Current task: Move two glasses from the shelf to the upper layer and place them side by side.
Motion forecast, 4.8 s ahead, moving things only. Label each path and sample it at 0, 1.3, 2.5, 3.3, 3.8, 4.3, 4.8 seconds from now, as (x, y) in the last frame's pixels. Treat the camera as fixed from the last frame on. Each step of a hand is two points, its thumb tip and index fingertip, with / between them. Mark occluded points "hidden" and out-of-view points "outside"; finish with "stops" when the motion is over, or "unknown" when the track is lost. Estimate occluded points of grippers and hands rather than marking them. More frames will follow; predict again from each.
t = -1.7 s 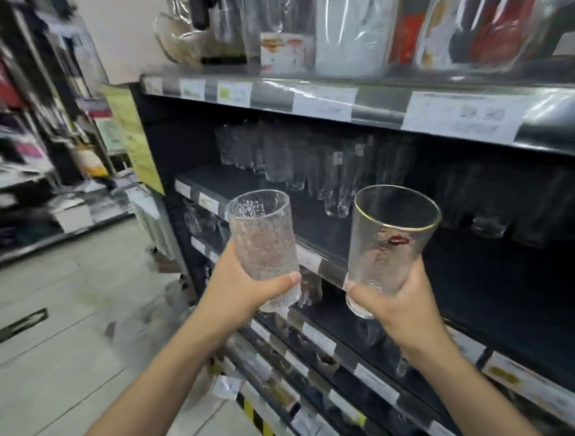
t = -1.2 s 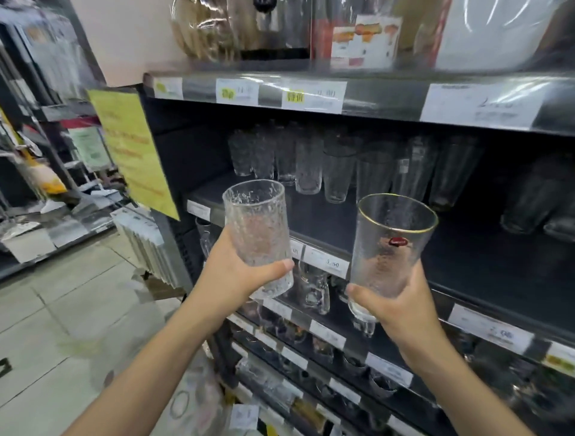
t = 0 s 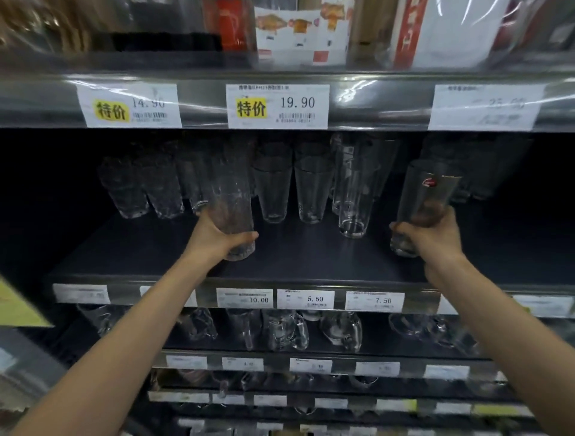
tall gold-rimmed glass with red sticker: (422, 207) (393, 184) (391, 181) (390, 181) stops
left hand: (252, 238)/(243, 222) (250, 235)/(238, 209) (251, 229)/(241, 209) (248, 229)/(233, 211) (249, 229)/(237, 210) (224, 235)/(219, 230) (401, 288)/(409, 289)
right hand: (394, 226)/(421, 209) (366, 199)/(398, 193) (369, 200)/(389, 194) (366, 199)/(389, 192) (367, 198)/(390, 192) (391, 221)/(403, 211) (571, 332)/(573, 321)

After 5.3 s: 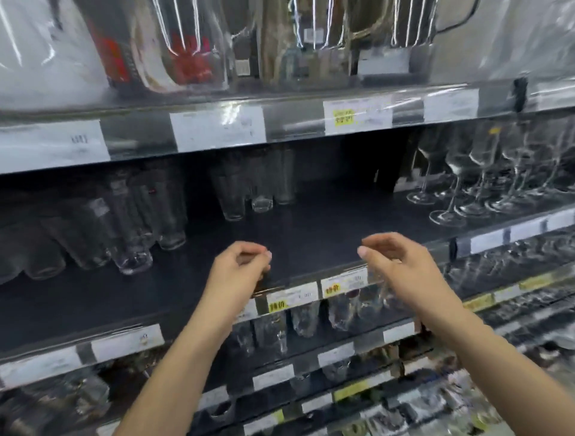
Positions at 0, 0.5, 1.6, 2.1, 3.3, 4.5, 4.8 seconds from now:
tall gold-rimmed glass: (284, 173) (284, 173) (284, 167) (289, 168) (315, 277) outside outside
short hammered gold-rimmed glass: hidden (317, 164) (296, 164) (309, 165) (355, 219) (3, 378) (20, 318)
left hand: (267, 252)/(267, 251) (314, 198)/(292, 200) (296, 186)/(277, 188) (304, 186)/(279, 188) (342, 283)/(284, 275) outside outside
right hand: (358, 249)/(360, 245) (344, 189)/(343, 188) (293, 180)/(296, 166) (305, 180)/(304, 172) (348, 255)/(336, 217) outside/(21, 343) (10, 345)/(55, 293)

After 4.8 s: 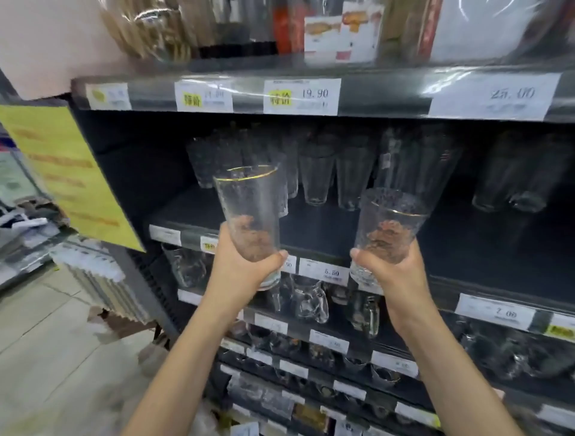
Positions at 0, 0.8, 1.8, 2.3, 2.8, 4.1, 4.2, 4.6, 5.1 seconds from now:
tall gold-rimmed glass: (252, 225) (246, 192) (241, 189) (248, 189) (360, 206) (438, 201) (437, 200) stops
short hammered gold-rimmed glass: (386, 237) (315, 195) (307, 190) (304, 189) (309, 190) stops
left hand: (287, 257)/(257, 221) (262, 223)/(248, 195) (257, 219)/(245, 192) (265, 224)/(254, 191) (383, 241)/(368, 211) (459, 225)/(413, 212) (455, 223)/(415, 213) (446, 221)/(410, 210) (446, 221)/(411, 210)
right hand: (350, 251)/(376, 224) (293, 209)/(320, 192) (287, 205)/(317, 185) (299, 208)/(330, 189) (450, 243)/(454, 241) (485, 265)/(497, 244) stops

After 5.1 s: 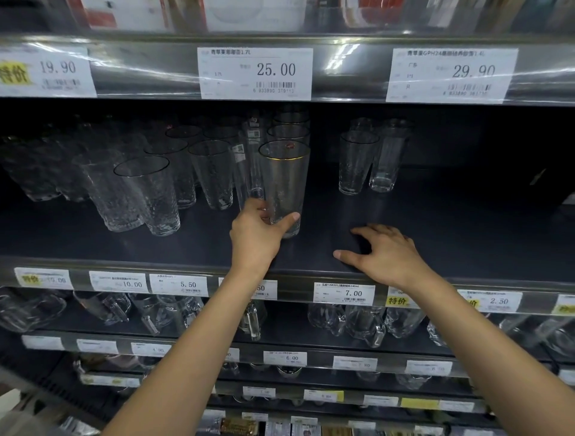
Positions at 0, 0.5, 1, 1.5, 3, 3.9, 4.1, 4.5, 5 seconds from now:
short hammered gold-rimmed glass: (356, 164) (356, 164) (356, 164) (356, 164) (368, 184) (101, 263) (25, 269) outside outside
narrow faceted clear glass: (388, 160) (388, 160) (388, 160) (388, 160) (410, 189) (213, 260) (137, 266) (15, 262) (8, 205)
left hand: (296, 211)/(268, 203) (296, 213)/(267, 205) (305, 210)/(266, 209) (376, 194)/(342, 182) (386, 205)/(356, 184) (151, 277)/(107, 245) (73, 287)/(38, 257) outside outside
right hand: (335, 249)/(350, 226) (335, 249)/(350, 226) (336, 249)/(353, 227) (392, 191)/(406, 192) (391, 205)/(402, 186) (185, 291)/(203, 250) (110, 298)/(129, 257) outside/(17, 254) outside/(24, 204)

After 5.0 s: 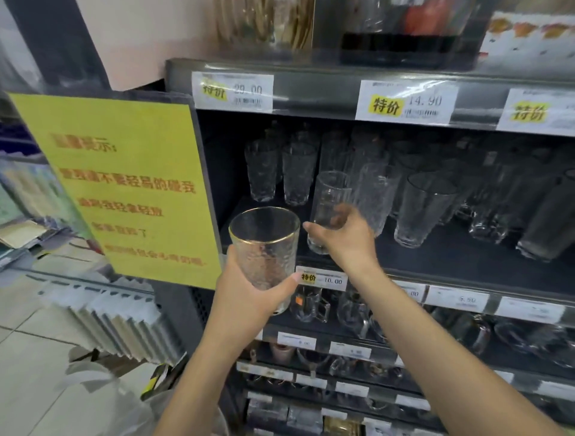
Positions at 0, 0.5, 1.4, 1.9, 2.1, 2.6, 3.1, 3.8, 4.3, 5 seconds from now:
short hammered gold-rimmed glass: (266, 256) (265, 254) (264, 253) (261, 260) (267, 261) (368, 267) (480, 238) (463, 222) (459, 213) (455, 209)
narrow faceted clear glass: (328, 211) (329, 197) (330, 189) (331, 191) (329, 194) stops
left hand: (301, 277)/(270, 245) (294, 279)/(268, 243) (292, 276)/(267, 244) (291, 284)/(266, 252) (298, 286)/(275, 254) (410, 298)/(378, 262) (528, 256)/(484, 231) (515, 239)/(452, 227) (502, 231)/(457, 238) (495, 229)/(461, 236)
right hand: (305, 220)/(330, 211) (311, 209)/(337, 201) (311, 204)/(338, 196) (319, 214)/(341, 200) (326, 221)/(339, 210) (467, 254)/(469, 261) (540, 308)/(522, 273) (534, 301)/(524, 277) stops

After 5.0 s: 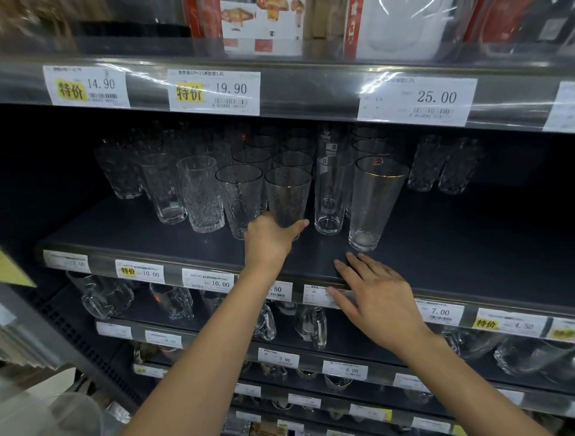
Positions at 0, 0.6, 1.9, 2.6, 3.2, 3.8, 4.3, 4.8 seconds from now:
diamond-patterned gold-rimmed glass: (427, 164) (427, 164) (427, 164) (427, 158) (433, 170) (456, 219) (394, 254) (108, 333)
diamond-patterned gold-rimmed glass: (460, 166) (460, 166) (460, 166) (463, 162) (484, 177) (524, 222) (484, 260) (240, 288)
left hand: (306, 217)/(285, 226) (303, 221)/(280, 225) (459, 195)/(436, 191) (445, 169)/(417, 161) (452, 183)/(428, 175) (479, 239)/(459, 223) (455, 269)/(393, 247) (169, 336)/(104, 314)
right hand: (334, 286)/(344, 266) (333, 286)/(341, 265) (486, 198)/(493, 196) (450, 172)/(457, 165) (468, 188)/(477, 179) (506, 231)/(509, 210) (452, 289)/(469, 243) (210, 326)/(226, 268)

